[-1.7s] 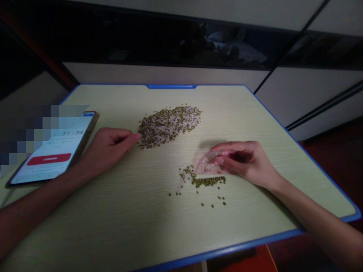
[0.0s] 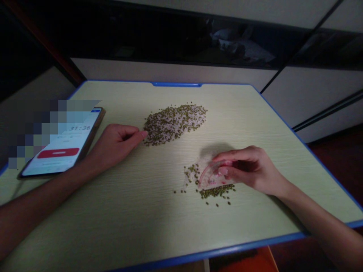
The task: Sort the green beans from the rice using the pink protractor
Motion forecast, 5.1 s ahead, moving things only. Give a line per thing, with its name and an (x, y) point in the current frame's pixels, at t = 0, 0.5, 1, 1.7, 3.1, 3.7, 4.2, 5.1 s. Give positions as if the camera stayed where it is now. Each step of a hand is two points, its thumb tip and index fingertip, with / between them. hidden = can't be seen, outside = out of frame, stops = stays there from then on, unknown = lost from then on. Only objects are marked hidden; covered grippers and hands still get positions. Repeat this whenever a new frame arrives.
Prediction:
pink transparent protractor: (214, 176) (218, 169) (217, 170) (215, 162) (214, 167) stops
right hand: (219, 171)/(209, 167) (224, 166)/(216, 163) (222, 168)/(214, 163) (221, 161)/(214, 156) (219, 165)/(210, 159) (218, 165)/(210, 158) (216, 163)/(209, 158) (216, 165)/(207, 159)

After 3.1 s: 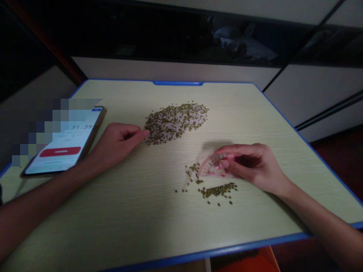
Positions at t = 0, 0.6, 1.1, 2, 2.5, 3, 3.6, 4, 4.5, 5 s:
pink transparent protractor: (216, 166) (215, 167) (216, 164) (215, 164) (215, 167) (214, 167) (210, 173) (207, 178) (212, 194) (210, 196)
small pile of green beans: (218, 190) (218, 190) (218, 190) (218, 190) (218, 190) (218, 190) (217, 190) (215, 191) (219, 203) (223, 208)
right hand: (221, 164)/(212, 158) (220, 164)/(212, 157) (218, 163)/(211, 157) (218, 164)/(209, 158) (218, 166)/(209, 160) (218, 166)/(209, 160) (214, 170)/(204, 163) (211, 173)/(201, 166) (214, 185)/(202, 183) (212, 188)/(200, 184)

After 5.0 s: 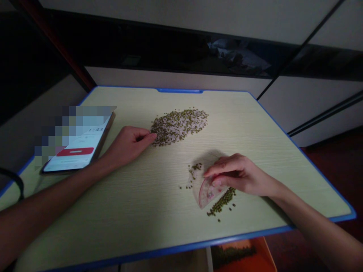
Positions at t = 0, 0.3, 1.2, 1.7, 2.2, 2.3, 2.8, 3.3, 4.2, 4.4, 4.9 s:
pink transparent protractor: (211, 191) (208, 199) (220, 211) (219, 210) (223, 220) (225, 218) (239, 216) (250, 212) (234, 160) (231, 164) (236, 179)
small pile of green beans: (222, 202) (221, 204) (231, 213) (232, 211) (231, 219) (229, 222) (232, 213) (239, 206) (242, 203) stops
right hand: (213, 184)/(202, 181) (210, 190)/(198, 191) (219, 199)/(209, 200) (218, 201)/(209, 205) (232, 206)/(233, 230) (233, 213)/(238, 241) (250, 212)/(249, 237) (267, 208)/(262, 232) (238, 156)/(230, 154) (233, 159)/(225, 156) (239, 173)/(229, 168)

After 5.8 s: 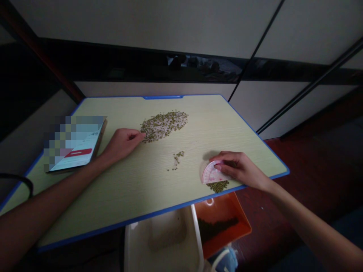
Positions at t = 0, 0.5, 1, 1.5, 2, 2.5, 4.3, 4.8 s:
pink transparent protractor: (214, 173) (216, 176) (218, 178) (221, 177) (207, 187) (220, 180) (260, 183) (243, 166)
right hand: (216, 166)/(209, 165) (218, 169)/(210, 168) (220, 171)/(213, 169) (222, 169)/(220, 165) (211, 183)/(206, 179) (226, 178)/(223, 174) (265, 175)/(267, 169) (244, 160)/(241, 155)

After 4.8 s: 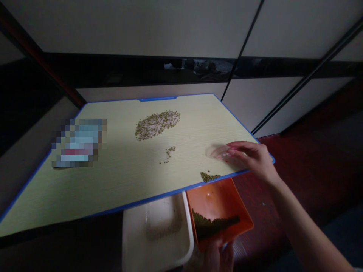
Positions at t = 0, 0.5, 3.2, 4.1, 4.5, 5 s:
pink transparent protractor: (228, 157) (204, 161) (189, 150) (193, 151) (192, 138) (190, 142)
orange plastic bin: (218, 212) (223, 212) (212, 206) stops
left hand: (220, 231)/(217, 221) (226, 231)/(228, 234) unknown
right hand: (229, 151)/(227, 148) (206, 155)/(199, 154) (191, 145)/(193, 145) (192, 144)/(194, 144) (192, 129)/(194, 129) (189, 138)/(187, 134)

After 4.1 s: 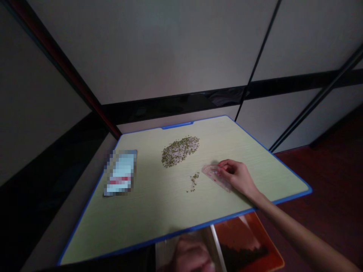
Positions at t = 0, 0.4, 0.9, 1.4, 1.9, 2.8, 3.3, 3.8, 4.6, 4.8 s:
pink transparent protractor: (218, 176) (216, 164) (214, 167) (211, 172) (208, 169) (214, 174) (212, 170) (212, 173) stops
right hand: (217, 169)/(218, 169) (216, 156)/(217, 154) (213, 163)/(209, 158) (212, 171)/(209, 168) (211, 169)/(205, 165) (212, 172)/(207, 170) (211, 169)/(205, 166) (212, 172)/(206, 171) stops

